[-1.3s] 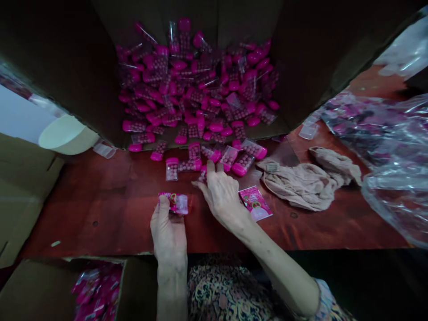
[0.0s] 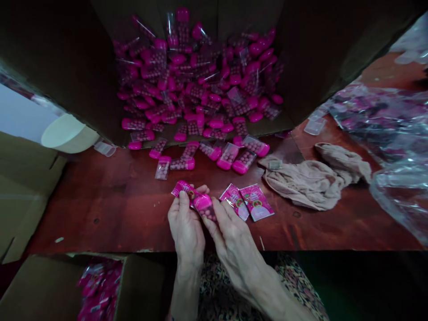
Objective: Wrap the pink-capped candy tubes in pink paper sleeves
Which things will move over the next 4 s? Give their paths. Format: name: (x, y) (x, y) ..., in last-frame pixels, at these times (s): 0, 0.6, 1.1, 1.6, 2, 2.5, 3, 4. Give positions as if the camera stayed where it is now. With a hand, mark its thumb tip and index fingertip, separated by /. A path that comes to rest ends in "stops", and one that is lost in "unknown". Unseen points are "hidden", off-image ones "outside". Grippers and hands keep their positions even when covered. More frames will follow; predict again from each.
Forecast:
pink printed sleeve: (185, 192) (194, 184) (202, 185) (217, 196) (217, 199) (229, 211) (229, 214) (184, 198)
pink-capped candy tube: (205, 208) (214, 202) (221, 206) (225, 227) (220, 229) (221, 239) (220, 244) (206, 217)
left hand: (185, 188)/(195, 187) (203, 191)/(207, 187) (217, 197)/(225, 197) (223, 211)/(231, 213) (219, 210)/(226, 217) (224, 223)/(228, 232) (223, 226)/(229, 242) (190, 201)/(196, 206)
right hand: (210, 218)/(201, 199) (212, 212)/(204, 208) (219, 213)/(213, 205) (228, 197)/(227, 209) (234, 189)/(227, 178) (235, 193)/(249, 210) (240, 241)/(234, 232) (204, 222)/(202, 231)

